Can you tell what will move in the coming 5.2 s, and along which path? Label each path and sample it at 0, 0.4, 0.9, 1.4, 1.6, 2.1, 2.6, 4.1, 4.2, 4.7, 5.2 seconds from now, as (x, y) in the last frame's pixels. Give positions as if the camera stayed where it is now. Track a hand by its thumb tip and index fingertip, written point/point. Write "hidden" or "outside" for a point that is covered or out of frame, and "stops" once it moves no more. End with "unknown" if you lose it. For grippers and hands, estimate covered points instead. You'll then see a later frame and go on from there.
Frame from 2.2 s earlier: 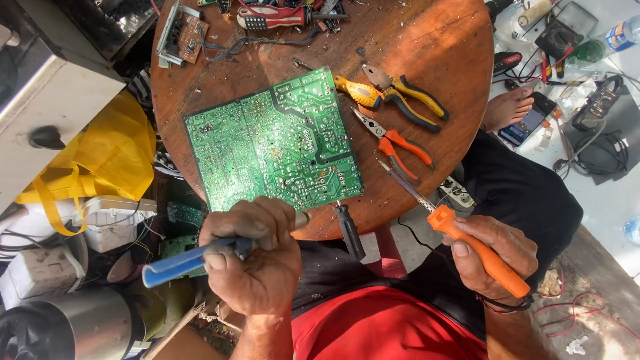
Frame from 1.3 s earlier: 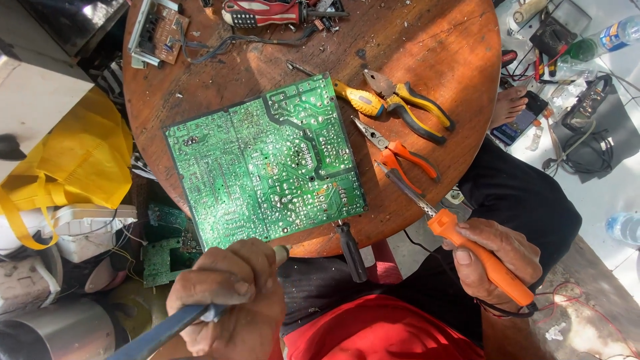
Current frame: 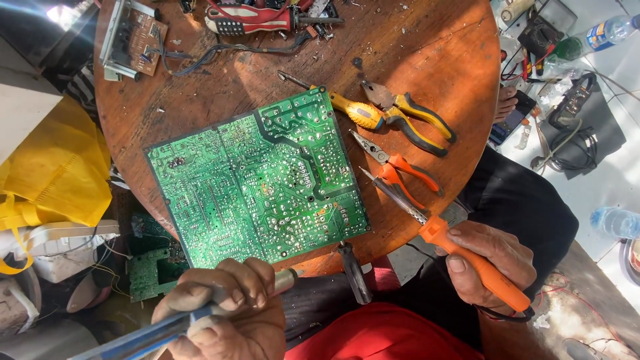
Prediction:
blue and silver desoldering pump: (200, 318) (176, 330) (177, 329) (179, 325) (191, 325) (212, 248) (217, 224) (225, 198) (228, 194) (249, 181) (259, 177)
orange soldering iron: (444, 237) (440, 235) (435, 239) (441, 240) (442, 241) (416, 229) (409, 226) (420, 217) stops
left hand: (202, 325)/(204, 297) outside/(217, 328) (153, 346)/(200, 327) (185, 334)/(180, 299) (200, 335)/(196, 295) (213, 255)/(216, 231) (221, 226)/(219, 210) (227, 201)/(223, 178) (230, 195)/(228, 175) (264, 172)/(252, 159) (280, 167)/(268, 157)
right hand: (452, 255)/(453, 235) (449, 254)/(451, 232) (444, 258)/(444, 237) (451, 259)/(453, 237) (452, 260)/(453, 238) (421, 244)/(422, 226) (418, 238)/(417, 222) (427, 230)/(423, 210) stops

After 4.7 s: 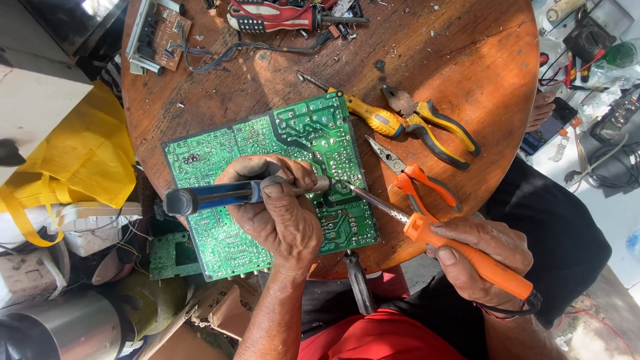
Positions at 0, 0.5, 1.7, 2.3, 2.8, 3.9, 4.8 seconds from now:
blue and silver desoldering pump: (255, 192) (266, 188) (212, 312) (230, 271) (230, 211) (242, 192) (280, 187)
orange soldering iron: (432, 235) (432, 236) (480, 267) (454, 261) (423, 240) (424, 242) (429, 242)
left hand: (270, 186)/(261, 168) (287, 181)/(277, 167) outside/(250, 301) (204, 286)/(237, 234) (227, 219)/(235, 194) (256, 201)/(253, 173) (302, 192)/(302, 172)
right hand: (439, 253)/(439, 229) (438, 252)/(438, 228) (493, 284)/(492, 260) (462, 278)/(459, 254) (428, 256)/(431, 234) (431, 257)/(432, 235) (434, 256)/(435, 235)

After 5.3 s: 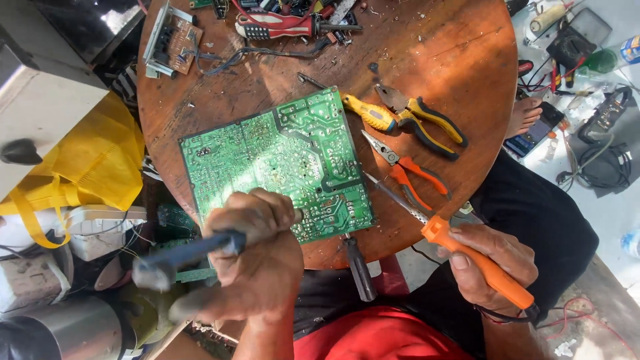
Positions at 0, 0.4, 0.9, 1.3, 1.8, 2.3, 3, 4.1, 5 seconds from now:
blue and silver desoldering pump: (225, 243) (225, 284) (242, 264) (237, 194) (245, 175) (247, 173) (246, 172) (238, 160) (257, 145)
orange soldering iron: (446, 237) (456, 244) (448, 239) (420, 222) (422, 221) (426, 208) (428, 208) (423, 210) (422, 210)
left hand: (184, 314)/(262, 242) (152, 355)/(262, 292) (221, 267)/(251, 234) (247, 198)/(242, 169) (252, 173)/(251, 153) (253, 170)/(251, 151) (253, 169)/(250, 150) (235, 170)/(227, 128) (269, 152)/(267, 126)
right hand: (455, 254)/(453, 233) (467, 261)/(465, 238) (457, 255)/(460, 234) (425, 238)/(428, 219) (428, 235)/(429, 216) (436, 214)/(432, 201) (439, 214)/(434, 201) (430, 221)/(430, 205) (429, 223)/(428, 204)

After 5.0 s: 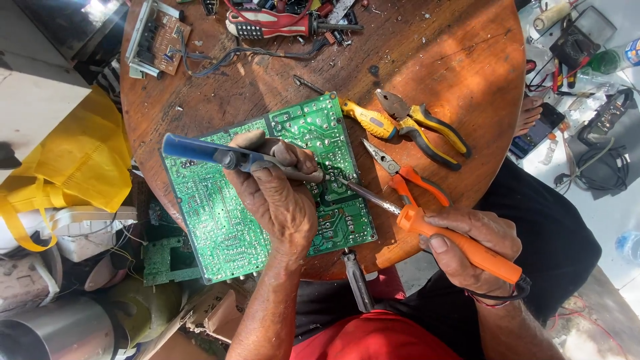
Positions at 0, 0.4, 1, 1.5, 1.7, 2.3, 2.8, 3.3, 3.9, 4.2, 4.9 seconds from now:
blue and silver desoldering pump: (248, 161) (254, 159) (235, 188) (213, 321) (228, 319) (224, 225) (228, 199) (230, 199) (234, 193) (239, 176) (246, 163)
orange soldering iron: (424, 225) (424, 224) (440, 238) (461, 248) (461, 249) (428, 231) (422, 226) stops
left hand: (261, 170)/(259, 138) (268, 164)/(266, 139) (234, 179)/(250, 168) outside/(255, 320) (206, 341)/(240, 293) (181, 255)/(237, 205) (192, 218)/(239, 181) (194, 216)/(240, 181) (205, 213)/(240, 175) (220, 183)/(239, 158) (252, 163)/(247, 145)
right hand: (431, 239)/(430, 218) (431, 237)/(429, 218) (450, 252)/(445, 232) (473, 261)/(470, 243) (475, 265)/(472, 244) (434, 246)/(435, 228) (427, 241)/(428, 221) (428, 243)/(430, 220) (433, 235)/(433, 216) stops

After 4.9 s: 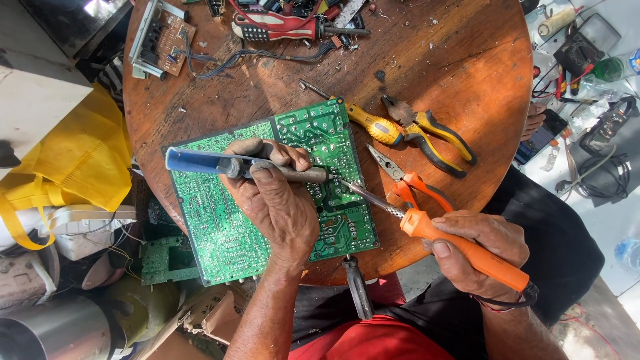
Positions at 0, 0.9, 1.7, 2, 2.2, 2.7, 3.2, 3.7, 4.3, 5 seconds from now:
blue and silver desoldering pump: (252, 168) (214, 211) (247, 332) (243, 296) (229, 314) (222, 313) (197, 324) (201, 286) (221, 213) (236, 182)
orange soldering iron: (428, 230) (449, 239) (461, 270) (457, 269) (461, 271) (465, 265) (458, 259) (448, 254) (425, 233) (430, 227)
left hand: (258, 168)/(253, 149) (199, 241)/(224, 193) (238, 352)/(250, 309) (177, 336)/(250, 262) (245, 316)/(228, 284) (222, 298)/(235, 296) outside/(242, 322) (185, 300)/(201, 273) (215, 219)/(214, 193) (238, 190)/(229, 155)
right hand: (435, 242)/(439, 224) (456, 254)/(459, 233) (470, 287)/(473, 266) (467, 290)/(468, 267) (471, 290)/(472, 267) (476, 283)/(477, 260) (470, 278)/(473, 257) (456, 271)/(459, 250) (431, 247)/(432, 228) (440, 239)/(438, 221)

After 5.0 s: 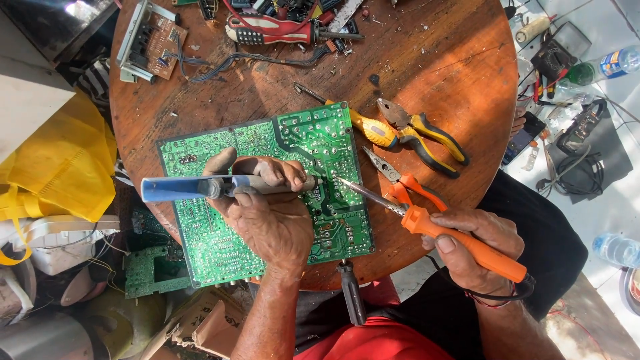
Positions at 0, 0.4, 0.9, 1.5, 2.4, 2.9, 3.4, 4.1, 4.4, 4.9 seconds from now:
blue and silver desoldering pump: (238, 186) (237, 186) (244, 170) (268, 165) (239, 271) (246, 290) (237, 306) (225, 324) (214, 328) (226, 268)
orange soldering iron: (429, 227) (424, 229) (426, 233) (426, 232) (443, 245) (443, 247) (453, 259) (447, 257) (448, 255) (452, 259)
left hand: (241, 194)/(229, 159) (239, 196)/(228, 158) (258, 179)/(245, 144) (291, 173)/(272, 140) outside/(275, 275) (193, 320)/(269, 293) (215, 317)/(255, 291) outside/(268, 329) (161, 354)/(244, 329) (156, 270)/(221, 260)
right hand: (440, 238)/(436, 221) (434, 241)/(432, 223) (433, 246)/(433, 226) (432, 245)/(432, 226) (452, 261)/(451, 241) (455, 266)/(455, 246) (464, 277)/(463, 254) (458, 275)/(457, 251) (458, 273)/(456, 251) (464, 277)/(461, 251)

